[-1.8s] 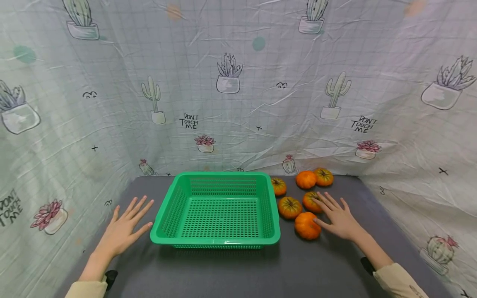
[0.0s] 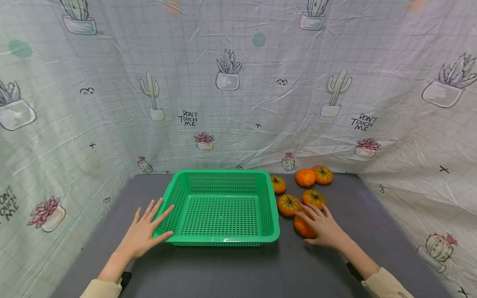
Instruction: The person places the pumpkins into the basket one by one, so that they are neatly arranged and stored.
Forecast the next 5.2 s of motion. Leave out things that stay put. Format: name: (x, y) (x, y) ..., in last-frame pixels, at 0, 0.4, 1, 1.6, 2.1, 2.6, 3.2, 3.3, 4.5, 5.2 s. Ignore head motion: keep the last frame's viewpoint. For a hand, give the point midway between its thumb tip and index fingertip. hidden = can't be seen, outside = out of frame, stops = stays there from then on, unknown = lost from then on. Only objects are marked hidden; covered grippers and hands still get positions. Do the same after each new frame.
small orange pumpkin: (306, 223) (306, 224) (311, 223) (318, 223) (320, 225) (320, 226) (311, 218) (308, 217) (282, 194) (265, 184)
right hand: (298, 227) (298, 228) (305, 227) (307, 223) (315, 226) (314, 224) (305, 218) (303, 216) (277, 193) (261, 182)

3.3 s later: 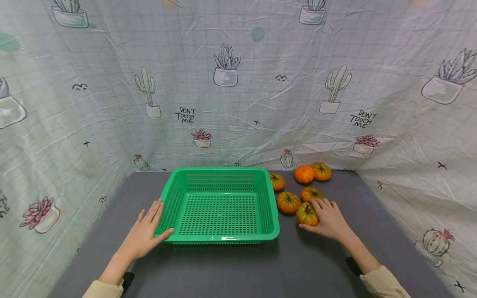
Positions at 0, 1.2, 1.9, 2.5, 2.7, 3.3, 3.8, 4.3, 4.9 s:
small orange pumpkin: (308, 214) (282, 193) (265, 182) (257, 179) (255, 178) (251, 180) (249, 185) (249, 198) (249, 198)
right hand: (302, 214) (276, 191) (260, 180) (252, 178) (249, 178) (245, 181) (243, 187) (243, 190) (246, 189)

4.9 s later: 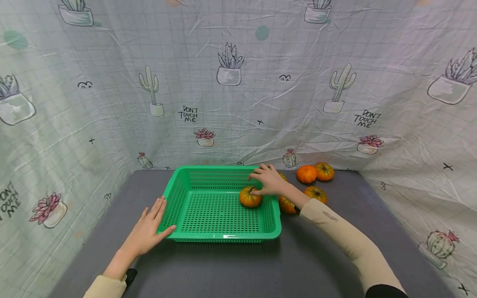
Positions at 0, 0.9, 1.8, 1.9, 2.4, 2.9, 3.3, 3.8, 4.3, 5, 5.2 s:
small orange pumpkin: (324, 171) (324, 171) (324, 171) (324, 171) (324, 171) (324, 170) (323, 171) (325, 173) (326, 177) (327, 180) (329, 180)
right hand: (248, 189) (284, 182) (321, 170) (322, 169) (322, 166) (318, 170) (318, 171) (320, 174) (322, 176) (324, 179) (325, 180)

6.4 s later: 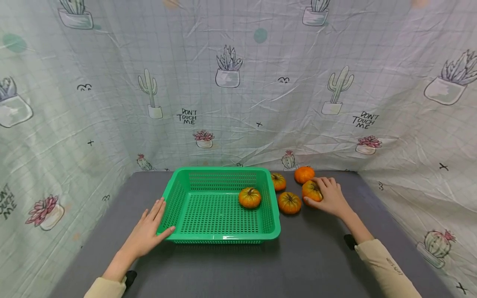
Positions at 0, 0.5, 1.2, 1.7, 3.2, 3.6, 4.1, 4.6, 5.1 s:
small orange pumpkin: (313, 190) (294, 196) (277, 199) (265, 203) (253, 211) (252, 213) (252, 214) (252, 215) (251, 218)
right hand: (307, 190) (287, 195) (269, 200) (257, 203) (245, 214) (244, 216) stops

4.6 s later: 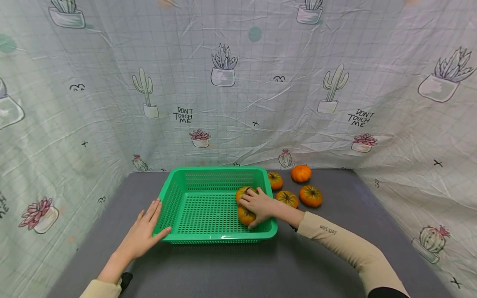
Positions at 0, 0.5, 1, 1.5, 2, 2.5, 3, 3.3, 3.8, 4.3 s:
right hand: (241, 217) (241, 217) (248, 209) (264, 210) (291, 204) (306, 196) (309, 187) (308, 185) (306, 187) (305, 189)

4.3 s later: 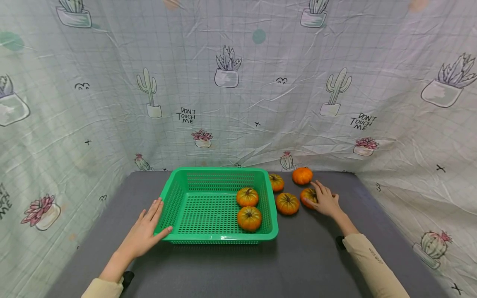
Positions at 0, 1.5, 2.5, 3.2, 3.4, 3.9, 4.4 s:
small orange pumpkin: (311, 198) (311, 198) (307, 201) (293, 200) (286, 199) (265, 196) (250, 188)
right hand: (307, 191) (306, 194) (300, 199) (284, 199) (278, 199) (257, 197) (241, 189)

